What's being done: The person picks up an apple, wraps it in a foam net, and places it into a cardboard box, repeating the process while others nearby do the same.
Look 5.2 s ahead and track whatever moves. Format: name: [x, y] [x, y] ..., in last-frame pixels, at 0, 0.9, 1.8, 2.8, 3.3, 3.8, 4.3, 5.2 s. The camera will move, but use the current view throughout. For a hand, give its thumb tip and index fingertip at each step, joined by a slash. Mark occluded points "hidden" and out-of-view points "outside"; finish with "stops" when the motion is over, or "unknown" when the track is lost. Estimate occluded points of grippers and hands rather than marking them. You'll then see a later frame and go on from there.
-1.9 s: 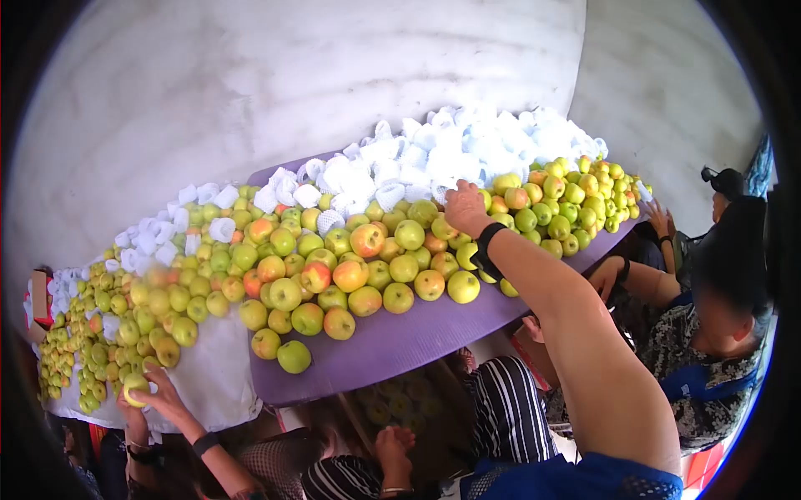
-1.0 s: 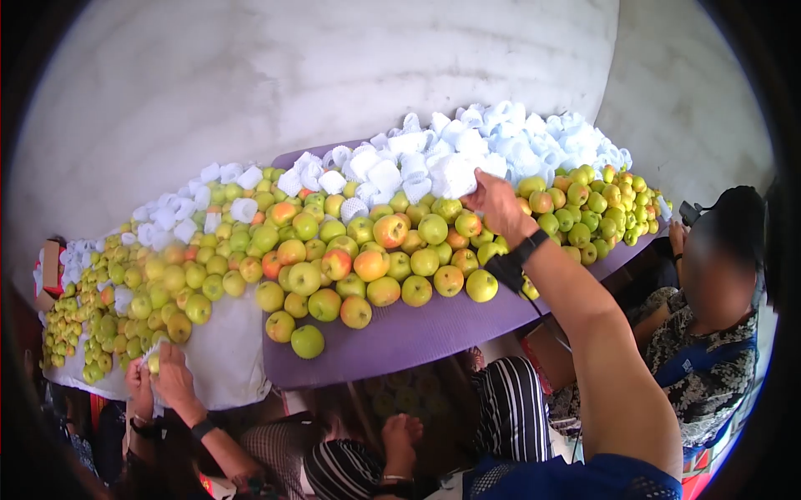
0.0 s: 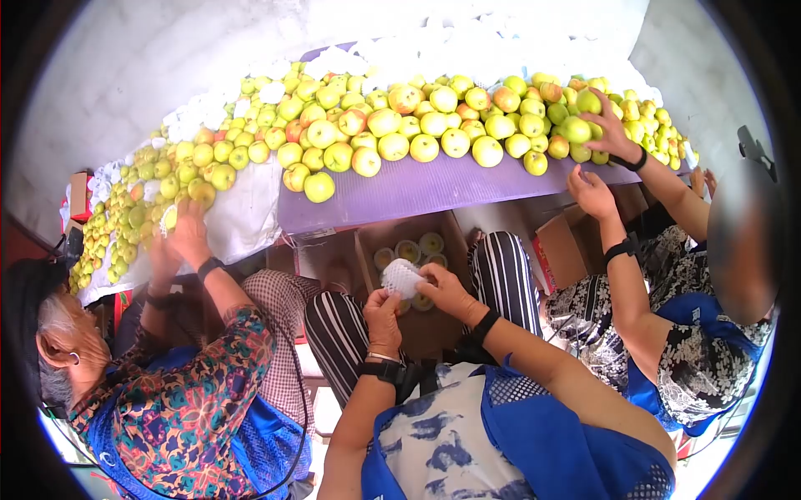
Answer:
white foam net sleeve: [400, 278] [416, 289] [416, 273] [402, 311] [400, 312] [399, 313] [398, 314] [409, 301]
left hand: [397, 291]/[392, 296] [409, 292]/[410, 284] [376, 288]/[379, 284] [404, 301]/[404, 292] [398, 293]/[406, 313] [359, 294]/[374, 317] [352, 289]/[372, 311] [398, 293]/[400, 289]
right hand: [418, 284]/[422, 278] [431, 273]/[424, 276] [422, 291]/[416, 286] [410, 340]/[411, 338] [401, 339]/[405, 332] [388, 330]/[392, 323] [400, 327]/[406, 322] [421, 314]/[424, 308]

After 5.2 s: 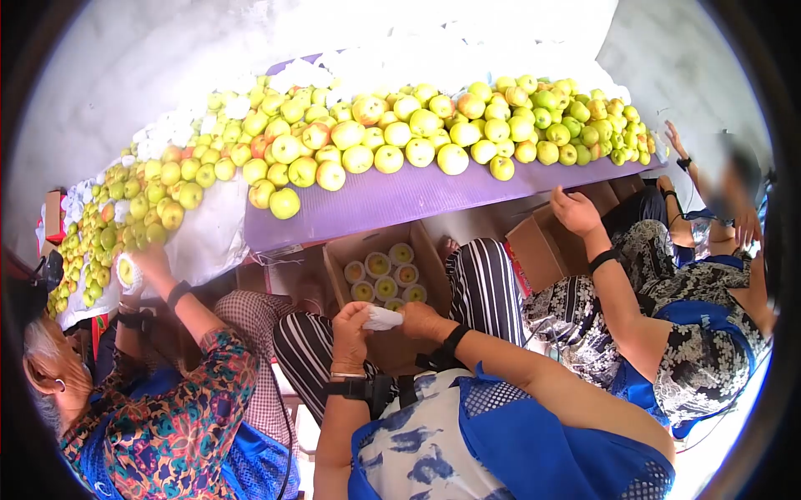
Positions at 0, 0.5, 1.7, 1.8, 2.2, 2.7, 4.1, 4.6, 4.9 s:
white foam net sleeve: [382, 317] [387, 313] [382, 310] [384, 309] [384, 309] [366, 308] [369, 305] [375, 302] [379, 301]
yellow-green apple: [452, 159] [452, 159] [451, 157] [451, 158] [457, 168] [431, 233] [387, 303] [390, 297] [386, 305]
right hand: [395, 328]/[398, 322] [393, 333]/[397, 323] [439, 159]/[467, 152] [440, 158]/[466, 154] [455, 163]/[457, 164] [462, 230]/[412, 215] [389, 304]/[381, 297] [389, 312]/[394, 278] [391, 319]/[386, 287]

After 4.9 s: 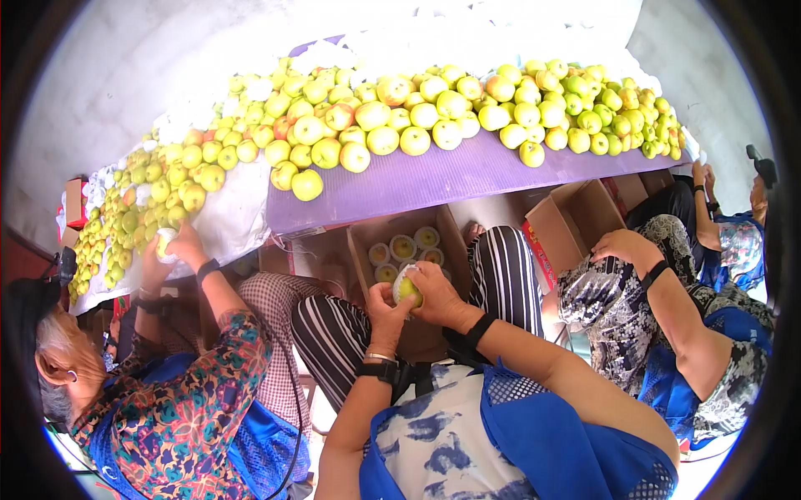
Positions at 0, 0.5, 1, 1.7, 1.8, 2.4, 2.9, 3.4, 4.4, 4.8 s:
yellow-green apple: [408, 290] [397, 290] [394, 293] [397, 294] [396, 294] [405, 294] [395, 281] [389, 281] [407, 294] [398, 294]
left hand: [403, 298]/[396, 290] [393, 296]/[388, 280] [395, 298]/[384, 284] [397, 292]/[393, 281] [393, 291]/[391, 281] [404, 296]/[395, 280] [387, 292]/[388, 278] [373, 290]/[388, 275] [384, 297]/[397, 278] [380, 293]/[396, 277]
right hand: [412, 305]/[409, 271] [416, 293]/[414, 279] [413, 292]/[413, 288] [418, 279]/[423, 276] [417, 280]/[423, 279] [416, 278]/[413, 273] [406, 297]/[400, 290] [401, 312]/[405, 307] [423, 271]/[419, 277] [425, 277]/[425, 279]

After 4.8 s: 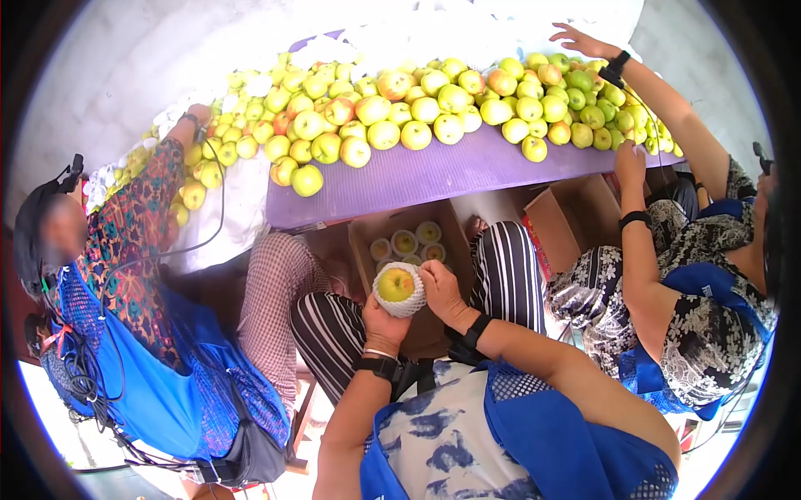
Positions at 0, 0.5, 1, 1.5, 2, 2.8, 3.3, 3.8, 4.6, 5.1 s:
white foam net sleeve: [399, 289] [404, 284] [400, 286] [415, 303] [410, 297] [431, 320] [405, 321] [404, 321] [399, 304] [399, 304]
yellow-green apple: [397, 286] [404, 280] [399, 286] [415, 302] [410, 295] [431, 320] [405, 321] [404, 321] [399, 304] [399, 304]
left hand: [378, 286]/[395, 270] [378, 283]/[393, 271] [394, 289]/[395, 273] [415, 301]/[403, 282] [350, 261]/[352, 254] [299, 244]/[315, 238] [308, 234]/[324, 230] [311, 234]/[328, 231] [319, 239]/[331, 240] [315, 237]/[327, 238]
right hand: [423, 270]/[423, 272] [415, 281]/[411, 272] [416, 284]/[409, 262] [422, 307]/[411, 282] [413, 294]/[404, 284] [424, 318]/[429, 319] [404, 318]/[408, 312] [403, 322]/[406, 316] [404, 234]/[406, 231] [484, 54]/[483, 53]

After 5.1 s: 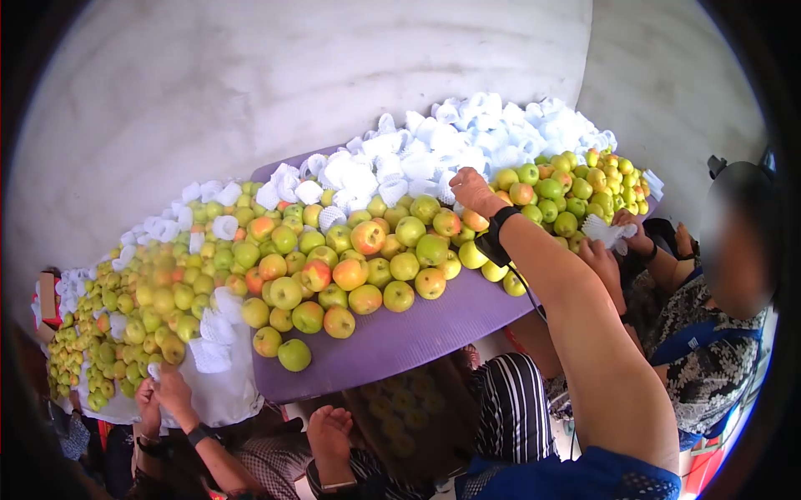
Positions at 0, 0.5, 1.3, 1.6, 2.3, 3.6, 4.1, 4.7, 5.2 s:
white foam net sleeve: [451, 185] [449, 181] [413, 436] [412, 449] [415, 451] [393, 437] [399, 455] [389, 453] [386, 454]
left hand: [315, 411]/[328, 411] [316, 408]/[328, 405] [410, 443]/[409, 430] [393, 448]/[406, 437] [391, 445]/[408, 437] [395, 440]/[403, 440] [406, 455]/[414, 455] [399, 450]/[408, 452] [390, 443]/[400, 449]
right hand: [456, 191]/[454, 188] [445, 185]/[445, 183] [422, 435]/[419, 429] [428, 443]/[418, 441] [439, 435]/[425, 438] [402, 457]/[392, 447] [419, 467]/[410, 462] [418, 467]/[414, 464] [407, 465]/[405, 462]

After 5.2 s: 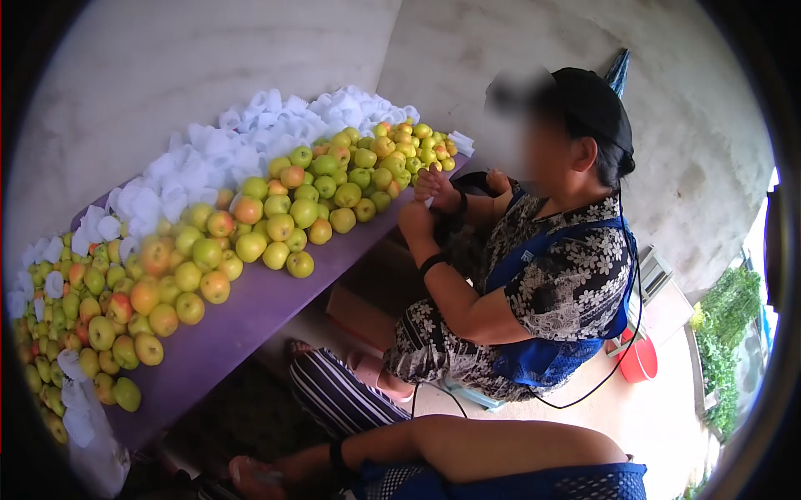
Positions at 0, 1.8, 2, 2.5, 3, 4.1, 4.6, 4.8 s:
left hand: [239, 460]/[253, 464] [253, 458]/[270, 473] [252, 460]/[267, 474] [241, 458]/[258, 473] [234, 454]/[253, 463] [239, 451]/[258, 463] [252, 450]/[266, 465] [251, 451]/[268, 468]

